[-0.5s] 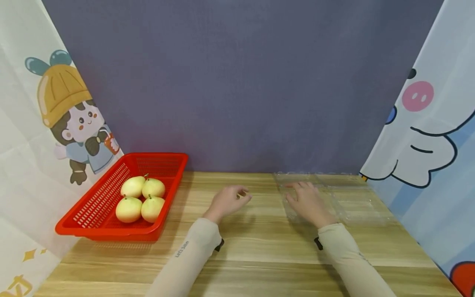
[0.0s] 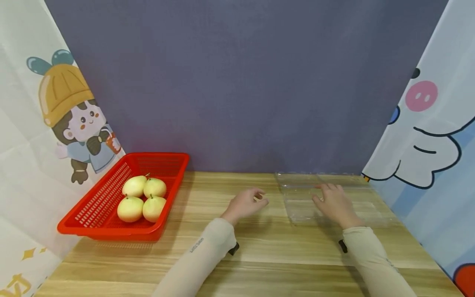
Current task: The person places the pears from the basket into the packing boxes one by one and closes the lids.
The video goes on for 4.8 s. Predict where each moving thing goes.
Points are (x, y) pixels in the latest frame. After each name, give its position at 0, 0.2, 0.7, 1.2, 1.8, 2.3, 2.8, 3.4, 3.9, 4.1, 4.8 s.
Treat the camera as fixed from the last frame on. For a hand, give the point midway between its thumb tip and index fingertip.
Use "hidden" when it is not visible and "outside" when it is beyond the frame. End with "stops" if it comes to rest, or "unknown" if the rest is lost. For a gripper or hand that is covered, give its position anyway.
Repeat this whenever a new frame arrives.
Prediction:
clear plastic clamshell box: (306, 199) (306, 199) (306, 199) (306, 199) (305, 198) (299, 198) (291, 199) (281, 199) (272, 199) (269, 199) (259, 199)
left hand: (271, 198) (277, 200) (287, 204) (291, 203) (289, 203) (282, 203) (273, 203) (262, 204) (253, 204) (250, 204) (237, 204)
right hand: (317, 192) (321, 193) (324, 193) (324, 194) (322, 193) (317, 193) (312, 194) (304, 194) (295, 194) (291, 194) (280, 195)

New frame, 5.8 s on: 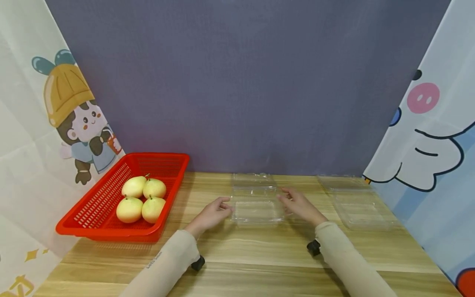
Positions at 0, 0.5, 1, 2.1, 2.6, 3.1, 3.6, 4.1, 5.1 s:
left hand: (233, 205) (233, 205) (232, 205) (229, 201) (217, 199) (194, 195) (167, 197) (156, 206) (156, 208)

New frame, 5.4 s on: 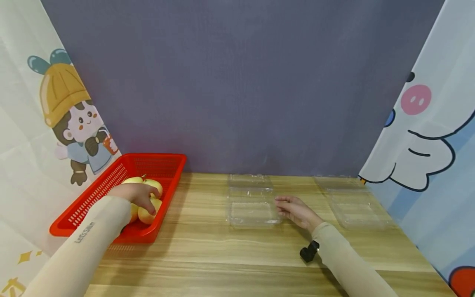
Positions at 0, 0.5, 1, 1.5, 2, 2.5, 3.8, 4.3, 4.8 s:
yellow pear: (150, 211) (151, 211) (150, 210) (151, 208) (150, 201) (144, 192) (185, 180) (212, 183) (228, 185)
left hand: (155, 207) (156, 209) (156, 210) (156, 210) (154, 203) (147, 195) (187, 182) (214, 186) (232, 188)

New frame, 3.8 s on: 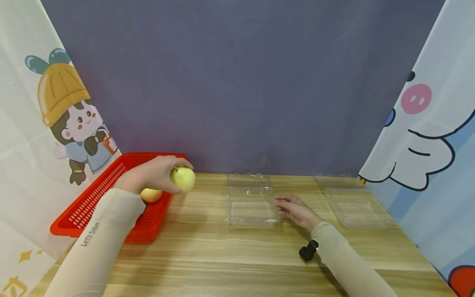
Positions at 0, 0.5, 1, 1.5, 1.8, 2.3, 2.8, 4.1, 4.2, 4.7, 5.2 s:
yellow pear: (183, 179) (210, 182) (226, 185) (238, 188) (244, 190) (255, 192) (260, 194) (263, 208) stops
left hand: (185, 182) (212, 186) (231, 188) (242, 190) (248, 192) (260, 192) (266, 193) (268, 205) (268, 206) (267, 206) (264, 200)

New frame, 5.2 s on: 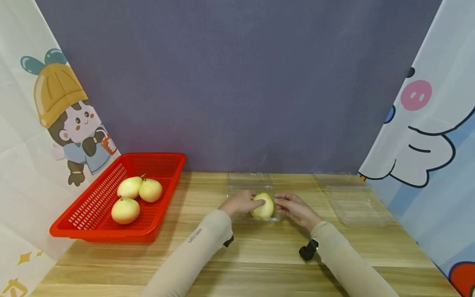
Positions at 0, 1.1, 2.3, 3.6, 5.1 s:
left hand: (264, 199) (259, 196) (226, 182) (166, 175) (149, 184)

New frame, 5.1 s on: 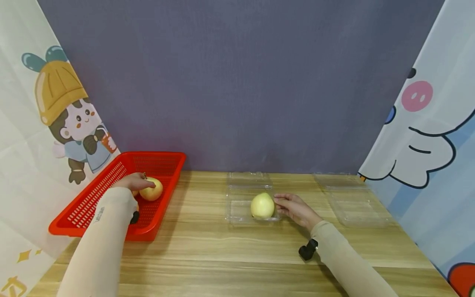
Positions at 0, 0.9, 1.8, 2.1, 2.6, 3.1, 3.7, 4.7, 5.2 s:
yellow pear: (151, 189) (156, 190) (157, 189) (156, 186) (157, 178) (156, 172) (167, 168) (200, 171) (218, 177)
left hand: (149, 183) (157, 188) (157, 185) (159, 184) (159, 177) (157, 169) (169, 165) (203, 169) (224, 177)

